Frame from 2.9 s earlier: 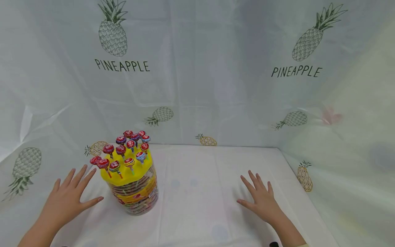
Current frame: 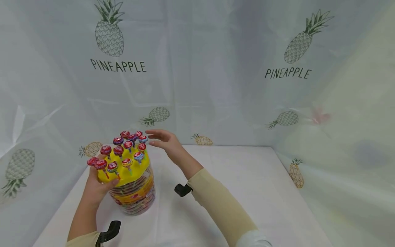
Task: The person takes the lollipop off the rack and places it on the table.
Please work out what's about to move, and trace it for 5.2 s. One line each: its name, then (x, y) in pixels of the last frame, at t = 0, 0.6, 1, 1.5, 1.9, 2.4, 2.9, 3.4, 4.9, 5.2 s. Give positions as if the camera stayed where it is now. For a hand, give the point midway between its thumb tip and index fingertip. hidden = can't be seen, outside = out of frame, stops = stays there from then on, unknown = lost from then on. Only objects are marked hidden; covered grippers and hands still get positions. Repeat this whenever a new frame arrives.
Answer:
blue lollipop with yellow stick: (139, 134) (138, 134) (139, 133) (151, 126) (165, 136) (173, 156) (175, 171) (176, 179) stops
right hand: (146, 137) (137, 138) (137, 136) (150, 126) (163, 137) (172, 157) (174, 173) (174, 181) (175, 182) (176, 173)

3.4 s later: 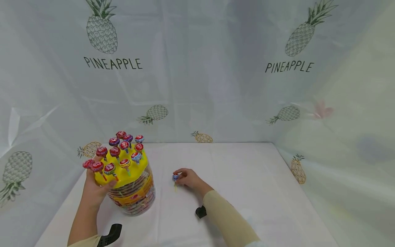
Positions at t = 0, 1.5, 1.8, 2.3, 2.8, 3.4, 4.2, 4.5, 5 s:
orange lollipop with green stick: (139, 148) (139, 148) (139, 148) (139, 148) (139, 148) (139, 148) (153, 144) (161, 153) (171, 163)
right hand: (174, 181) (175, 181) (175, 172) (160, 157) (145, 156) (138, 157) (153, 149) (160, 157) (170, 167)

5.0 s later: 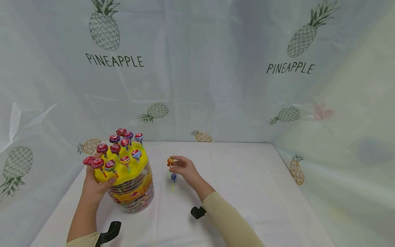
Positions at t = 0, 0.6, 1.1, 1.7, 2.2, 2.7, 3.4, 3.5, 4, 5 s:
orange lollipop with green stick: (170, 162) (179, 170) (180, 175) stops
right hand: (169, 165) (178, 173) (179, 178) (178, 179) (178, 180) (177, 180) (175, 165) (171, 160) (150, 150) (142, 144)

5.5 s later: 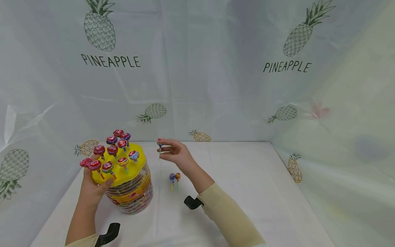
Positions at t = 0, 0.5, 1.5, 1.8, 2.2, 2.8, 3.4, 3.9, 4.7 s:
blue lollipop with green stick: (160, 143) (173, 156) (184, 176) stops
right hand: (158, 150) (171, 161) (182, 179) (181, 180) (180, 179) (179, 180) (180, 179) stops

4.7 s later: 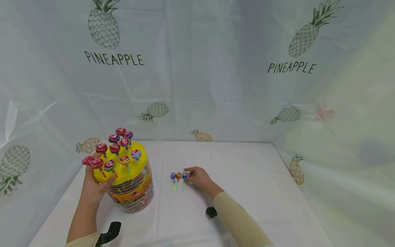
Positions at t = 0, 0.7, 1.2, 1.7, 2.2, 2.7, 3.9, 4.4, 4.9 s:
orange lollipop with green stick: (125, 161) (125, 161) (125, 161) (125, 161) (125, 161) (125, 161) (138, 150) (169, 150) (184, 161)
right hand: (184, 178) (183, 179) (183, 169) (165, 158) (143, 158) (128, 161) (136, 151) (168, 151) (183, 161)

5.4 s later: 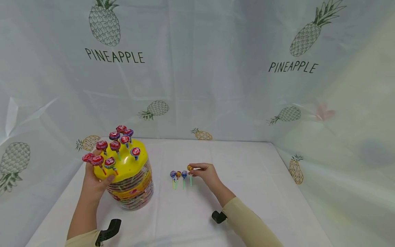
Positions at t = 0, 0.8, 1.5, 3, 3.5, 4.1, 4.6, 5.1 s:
right hand: (191, 170) (190, 177) (188, 176) (188, 175) (182, 155) (151, 157) (135, 164) (136, 157)

